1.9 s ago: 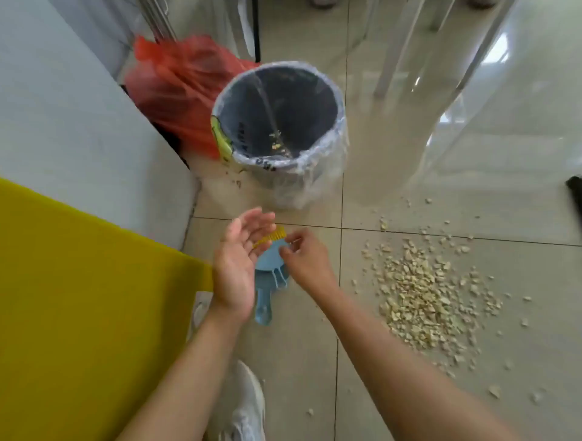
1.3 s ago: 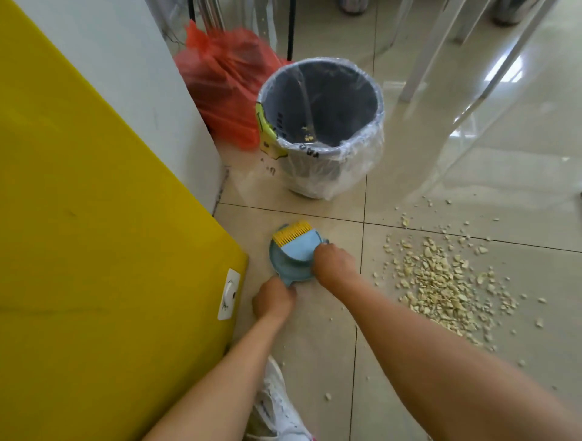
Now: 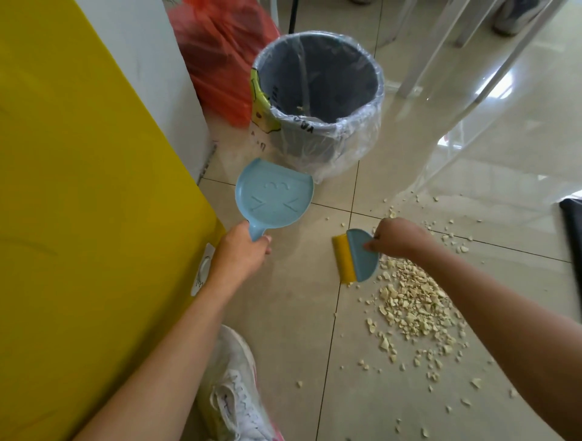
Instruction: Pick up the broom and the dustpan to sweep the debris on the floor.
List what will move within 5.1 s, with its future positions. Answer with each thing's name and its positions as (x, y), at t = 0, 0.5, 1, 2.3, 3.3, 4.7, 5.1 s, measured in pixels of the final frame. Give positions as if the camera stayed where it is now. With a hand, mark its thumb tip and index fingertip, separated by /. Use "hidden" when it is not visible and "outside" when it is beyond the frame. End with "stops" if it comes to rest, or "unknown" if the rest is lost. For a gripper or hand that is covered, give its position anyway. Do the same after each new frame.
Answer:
small blue dustpan: (274, 195) (267, 205) (312, 242) (297, 235) (359, 281) (436, 335) (422, 298)
blue hand broom with yellow bristles: (356, 256) (364, 229) (301, 381) (395, 253) (414, 344) (497, 431) (514, 383)
left hand: (267, 234)/(265, 236) (263, 243)/(261, 246) (289, 280)/(289, 279) (294, 277)/(291, 276) (336, 322)/(332, 322) (398, 366)/(391, 361) (393, 334)/(382, 332)
right hand: (367, 244)/(381, 245) (383, 233)/(389, 240) (315, 361)/(325, 363) (412, 247)/(416, 248) (433, 337)/(432, 332) (502, 410)/(490, 392) (539, 371)/(539, 368)

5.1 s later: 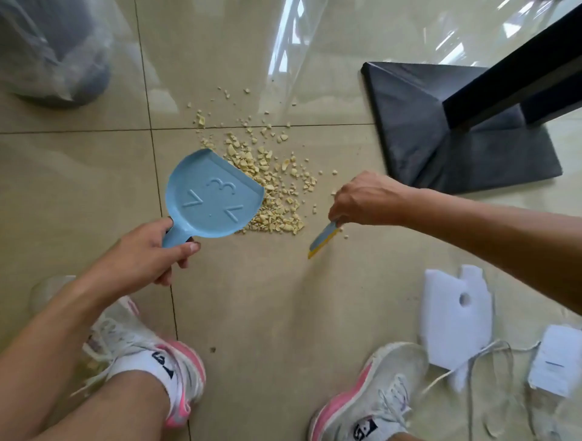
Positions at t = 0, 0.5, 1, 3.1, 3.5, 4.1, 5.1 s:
small blue dustpan: (213, 195) (195, 200) (181, 193) (189, 181) hidden hidden (105, 157)
blue hand broom with yellow bristles: (324, 239) (353, 252) (370, 151) (286, 158) hidden hidden (208, 130)
pile of pale yellow debris: (271, 186) (271, 186) (271, 186) (272, 197) (253, 215) hidden (226, 190)
left hand: (199, 243)/(188, 245) (175, 247)/(168, 249) (150, 239)/(142, 239) (179, 222)/(175, 226) unknown
right hand: (340, 222)/(341, 219) (354, 234)/(355, 229) (396, 143)/(395, 149) (308, 203)/(305, 189) unknown

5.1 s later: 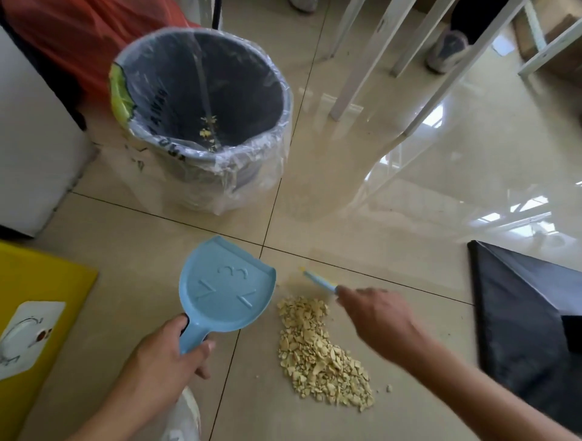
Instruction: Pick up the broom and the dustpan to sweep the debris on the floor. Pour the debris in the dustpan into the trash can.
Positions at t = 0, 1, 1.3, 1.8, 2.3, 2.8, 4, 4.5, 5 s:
small blue dustpan: (226, 286) (206, 292) (215, 315) (221, 318) (248, 327) (263, 342) (269, 348) (284, 298) (185, 64)
blue hand broom with yellow bristles: (320, 281) (253, 395) (298, 348) (313, 314) (384, 326) (292, 325) (312, 341) (402, 269) (292, 2)
pile of pale yellow debris: (318, 356) (318, 356) (324, 378) (329, 372) (329, 372) (283, 346) (277, 349) (294, 296) (182, 15)
left hand: (211, 341)/(207, 339) (194, 342)/(189, 343) (188, 371)/(185, 369) (191, 378)/(191, 370) (223, 350)/(209, 354) (248, 359)/(235, 361) (247, 365)/(229, 365) (241, 325)/(225, 333) (162, 104)/(159, 136)
right hand: (344, 307)/(345, 304) (276, 394)/(283, 418) (317, 341)/(311, 345) (334, 326)/(329, 331) (401, 324)/(398, 332) (303, 332)/(309, 348) (324, 342)/(328, 361) (446, 295)/(454, 316) (339, 30)/(316, 41)

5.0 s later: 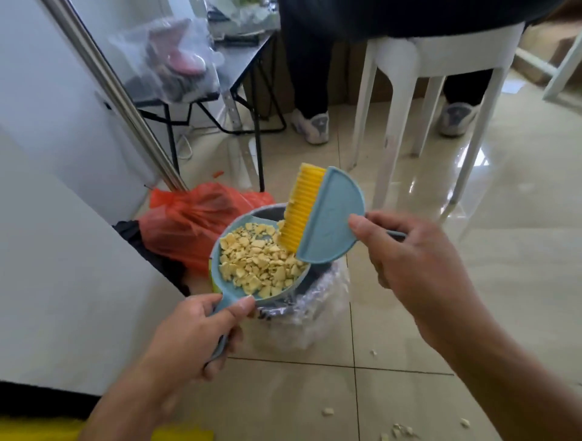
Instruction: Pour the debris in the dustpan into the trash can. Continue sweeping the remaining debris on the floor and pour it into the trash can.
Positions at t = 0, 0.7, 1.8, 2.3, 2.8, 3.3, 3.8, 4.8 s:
small blue dustpan: (258, 259) (253, 260) (244, 262) (234, 246) (244, 248) (238, 261) (231, 271) outside
blue hand broom with yellow bristles: (320, 215) (283, 233) (298, 255) (303, 262) (307, 257) (311, 226) (317, 231) outside
pile of pale yellow debris: (259, 260) (284, 285) stops
left hand: (250, 296)/(250, 315) (251, 287)/(243, 279) (247, 290)/(251, 284) (232, 281)/(236, 266) (242, 280)/(240, 257) (228, 296)/(225, 269) (229, 305)/(219, 278) outside
right hand: (358, 218)/(344, 229) (302, 247)/(302, 260) (315, 270)/(315, 283) (322, 261)/(319, 284) (328, 255)/(321, 274) (326, 231)/(326, 249) (336, 237)/(334, 255) outside

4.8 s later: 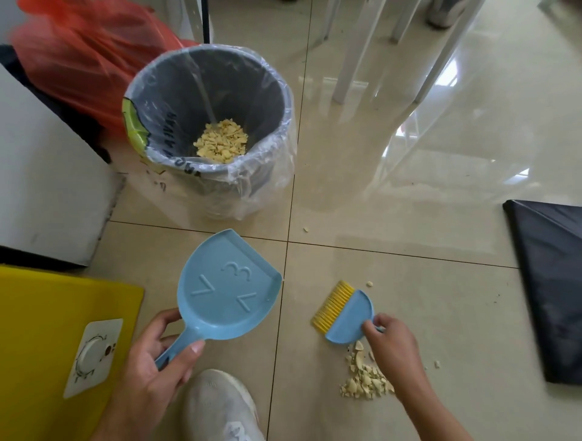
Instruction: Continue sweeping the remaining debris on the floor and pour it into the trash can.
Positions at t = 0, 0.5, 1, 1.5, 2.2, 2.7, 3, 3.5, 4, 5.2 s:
small blue dustpan: (227, 287) (206, 278) (218, 284) (246, 290) (288, 310) (288, 322) (258, 319) (287, 338) (312, 367) (307, 383)
blue hand broom with yellow bristles: (344, 313) (279, 288) (309, 241) (359, 302) (487, 365) (357, 327) (340, 286) (382, 352) (382, 358) (349, 387)
left hand: (200, 341)/(196, 317) (184, 331)/(180, 309) (197, 333)/(192, 315) (226, 340)/(218, 321) (264, 345)/(261, 327) (264, 363)/(258, 339) (230, 374)/(228, 345) (260, 368)/(259, 359) (285, 364)/(285, 351) (281, 368)/(290, 379)
right hand: (367, 324)/(365, 336) (300, 289)/(299, 302) (331, 250)/(327, 262) (379, 325)/(375, 336) (498, 392)/(497, 396) (378, 354)/(376, 357) (358, 315)/(346, 290) (402, 383)/(386, 355) (390, 395)/(387, 387) (367, 402)/(359, 426)

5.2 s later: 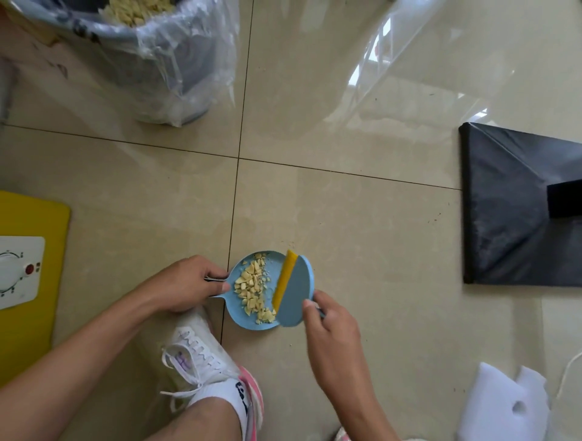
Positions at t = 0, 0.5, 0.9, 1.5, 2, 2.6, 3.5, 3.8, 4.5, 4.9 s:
small blue dustpan: (256, 291) (231, 172) outside outside outside outside (223, 205) (229, 221) (239, 264) (268, 271)
blue hand broom with yellow bristles: (293, 288) (320, 107) outside outside outside outside (318, 286) (275, 326) (364, 228) (275, 259)
left hand: (231, 280)/(239, 288) (179, 184)/(191, 205) outside outside outside outside (195, 239)/(206, 248) (197, 257)/(209, 264) (201, 281)/(211, 291) (243, 278)/(248, 288)
right hand: (309, 300)/(300, 318) (362, 136)/(362, 144) outside outside outside (291, 24)/(275, 54) (337, 296)/(341, 315) (295, 313)/(302, 316) (383, 237)/(382, 247) (287, 276)/(295, 292)

